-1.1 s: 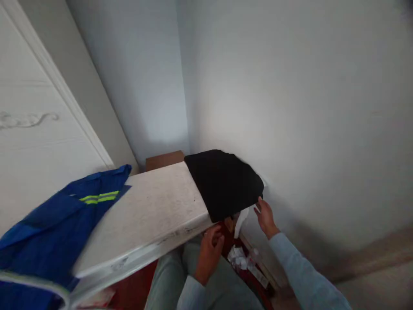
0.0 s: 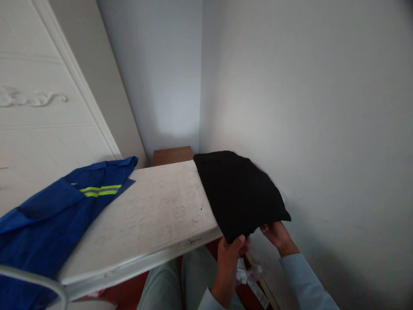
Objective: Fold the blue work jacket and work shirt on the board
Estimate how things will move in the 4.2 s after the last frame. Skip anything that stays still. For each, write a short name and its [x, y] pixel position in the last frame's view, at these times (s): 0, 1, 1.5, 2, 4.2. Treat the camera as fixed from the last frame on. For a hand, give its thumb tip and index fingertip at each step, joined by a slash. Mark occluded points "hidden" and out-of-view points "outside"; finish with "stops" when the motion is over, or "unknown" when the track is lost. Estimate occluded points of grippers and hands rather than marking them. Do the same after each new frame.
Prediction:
blue short-sleeved work shirt with reflective stripe: [48, 220] [48, 220] [14, 267] outside [144, 245]
folded black garment: [239, 193] [226, 197] stops
left hand: [243, 235]/[240, 231] [167, 239]/[174, 236] [58, 213]/[52, 209] unknown

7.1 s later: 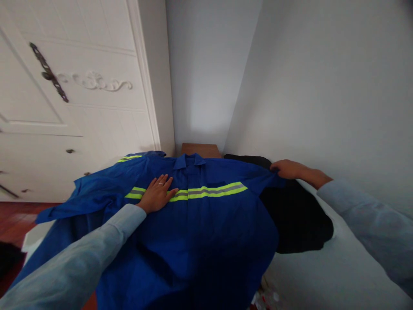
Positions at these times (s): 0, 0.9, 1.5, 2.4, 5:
left hand: [176, 190]/[172, 179] [177, 191]/[170, 179] [173, 194]/[171, 179] [125, 309]/[122, 302] [87, 198]/[67, 205]
right hand: [278, 172]/[269, 173] [201, 182]/[200, 172] [157, 189]/[156, 182] [157, 190]/[163, 179] unknown

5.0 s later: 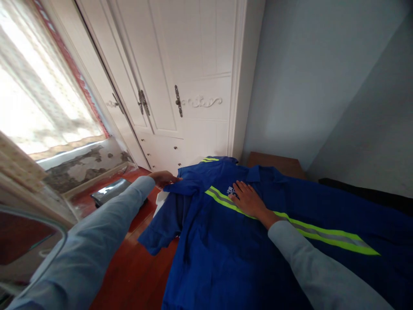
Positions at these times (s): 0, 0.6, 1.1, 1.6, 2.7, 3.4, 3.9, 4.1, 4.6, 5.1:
left hand: [185, 181]/[175, 182] [181, 165]/[176, 164] [186, 162]/[182, 161] unknown

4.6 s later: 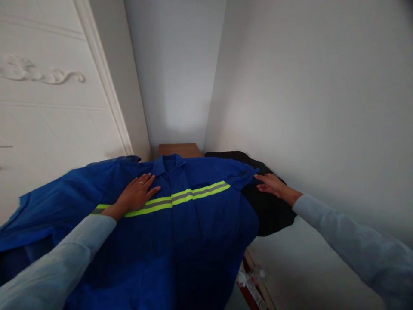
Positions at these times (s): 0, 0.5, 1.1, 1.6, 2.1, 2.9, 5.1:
blue short-sleeved work shirt with reflective stripe: [173, 234] [174, 233] [172, 234] [171, 234] [171, 234] [169, 233] [179, 241]
left hand: [157, 189]/[153, 177] [155, 189]/[153, 177] [152, 190]/[153, 181] [154, 189]/[152, 177] [154, 189]/[152, 177] [157, 189]/[153, 177] [231, 189]/[225, 175]
right hand: [253, 176]/[257, 173] [257, 177]/[259, 169] [266, 189]/[266, 188] [261, 176]/[266, 180] [263, 170]/[265, 172] [245, 159]/[246, 159] unknown

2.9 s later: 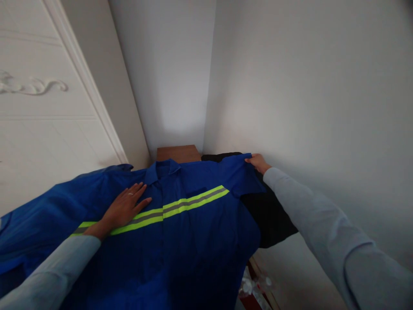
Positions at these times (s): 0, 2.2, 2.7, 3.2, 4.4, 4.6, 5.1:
blue short-sleeved work shirt with reflective stripe: [165, 245] [173, 256] [174, 256] stops
left hand: [149, 199]/[146, 186] [229, 195]/[223, 180] [232, 194]/[220, 174] [211, 194]/[207, 181] [192, 219]/[180, 200] [187, 220]/[180, 202] [159, 239]/[157, 219]

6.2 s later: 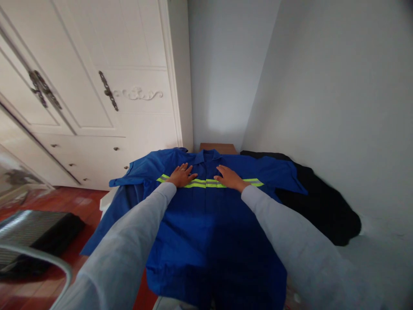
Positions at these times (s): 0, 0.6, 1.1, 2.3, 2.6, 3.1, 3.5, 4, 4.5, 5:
blue short-sleeved work shirt with reflective stripe: [206, 220] [206, 220] [208, 215] [208, 212] [207, 209] [207, 207] [208, 208] [207, 206] [209, 214] [206, 211]
left hand: [197, 175]/[193, 167] [196, 176]/[191, 166] [196, 176]/[190, 167] [196, 174]/[189, 166] [186, 160]/[185, 159] [182, 153]/[182, 155] [176, 149]/[172, 153] [179, 146]/[174, 146] [237, 178]/[234, 167] [254, 183]/[249, 173]
right hand: [216, 177]/[218, 169] [210, 165]/[210, 160] [204, 164]/[205, 163] [221, 162]/[226, 160] [226, 159]/[227, 160] [240, 156]/[239, 158] [243, 155]/[244, 160] [258, 152]/[261, 157] [291, 165]/[296, 172] [290, 170]/[291, 172]

